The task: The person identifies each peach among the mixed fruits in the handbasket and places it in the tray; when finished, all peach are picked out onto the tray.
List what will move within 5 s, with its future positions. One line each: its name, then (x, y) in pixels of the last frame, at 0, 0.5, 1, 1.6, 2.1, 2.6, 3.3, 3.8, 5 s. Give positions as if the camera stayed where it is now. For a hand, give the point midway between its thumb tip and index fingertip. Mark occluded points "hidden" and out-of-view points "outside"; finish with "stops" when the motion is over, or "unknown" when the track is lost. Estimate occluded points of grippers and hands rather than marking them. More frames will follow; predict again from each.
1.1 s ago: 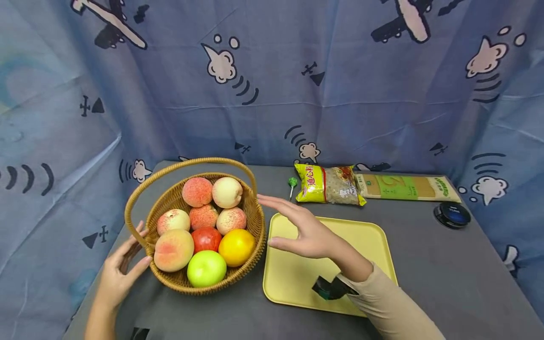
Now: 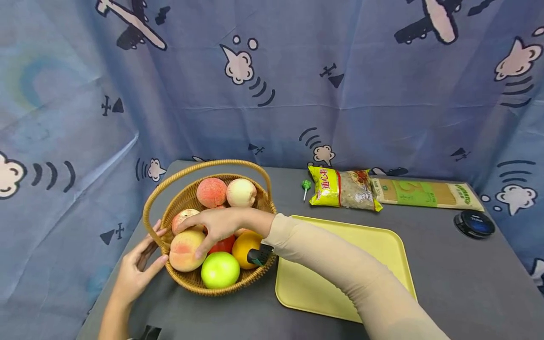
yellow peach with pink blush: (188, 250) (187, 252) (192, 236) (258, 220) (311, 220) (308, 227) (306, 226) (308, 219) (308, 219)
right hand: (194, 243) (194, 250) (200, 233) (269, 217) (323, 218) (319, 224) (318, 225) (324, 220) (217, 186)

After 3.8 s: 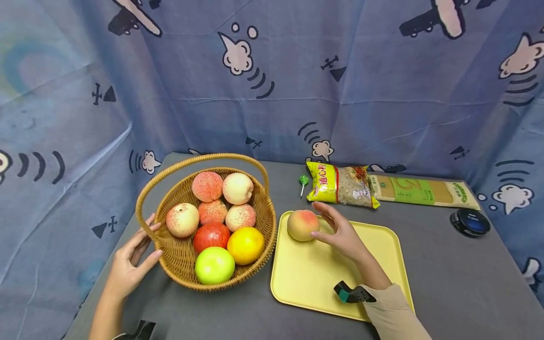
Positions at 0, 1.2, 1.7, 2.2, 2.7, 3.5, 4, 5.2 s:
red-pink peach: (207, 186) (207, 186) (206, 186) (207, 186) (203, 189) (199, 192) (198, 191) (236, 212)
right hand: (321, 217) (213, 182) (207, 176) (211, 179) (209, 182) (206, 191) (206, 190) (246, 211)

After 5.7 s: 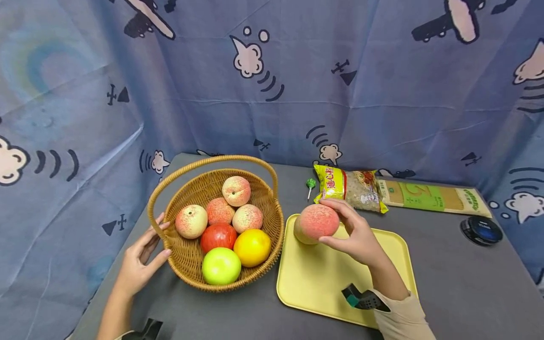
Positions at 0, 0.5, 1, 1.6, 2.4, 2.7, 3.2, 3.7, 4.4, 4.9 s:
red-pink peach: (319, 221) (349, 234) (354, 235) stops
right hand: (328, 219) (356, 230) (362, 229) (369, 225) (305, 226) (262, 212) (205, 207) (192, 216) (192, 223) (194, 224)

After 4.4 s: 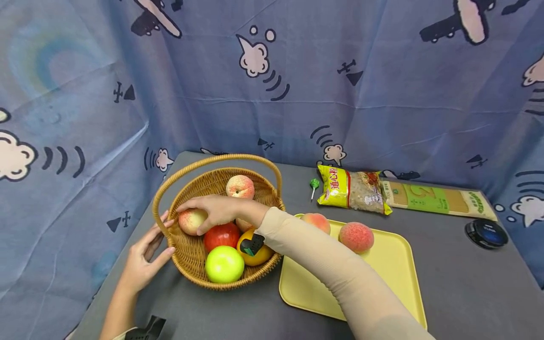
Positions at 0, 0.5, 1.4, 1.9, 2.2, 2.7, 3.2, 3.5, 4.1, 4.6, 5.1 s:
cream and red speckled peach: (193, 220) (193, 221) (195, 211) (202, 207) (209, 209) (233, 217) (280, 220) (308, 219) (352, 225) (385, 230) (396, 241)
right hand: (196, 222) (197, 223) (201, 208) (208, 204) (216, 207) (244, 215) (289, 217) (318, 217) (363, 221) (396, 228) (408, 239)

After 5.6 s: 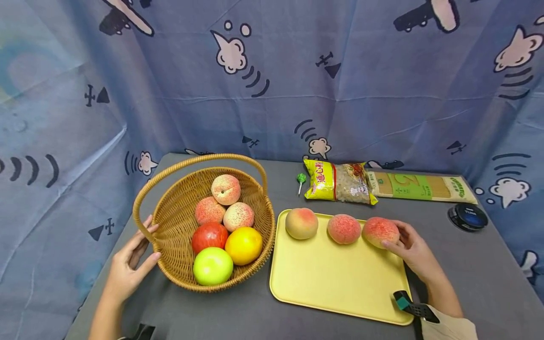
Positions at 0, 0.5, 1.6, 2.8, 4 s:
right hand: (394, 230) (396, 227) (398, 230) (269, 216) (227, 181)

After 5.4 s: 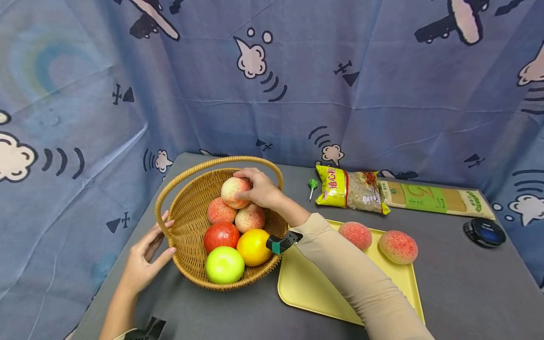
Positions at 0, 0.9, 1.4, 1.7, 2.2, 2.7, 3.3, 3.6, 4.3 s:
pale pink speckled peach: (236, 193) (229, 195) (238, 201) (267, 214) (308, 245) (310, 268) (309, 273) stops
right hand: (243, 186) (239, 192) (249, 199) (278, 212) (318, 243) (320, 266) (318, 269) (320, 272) (314, 253)

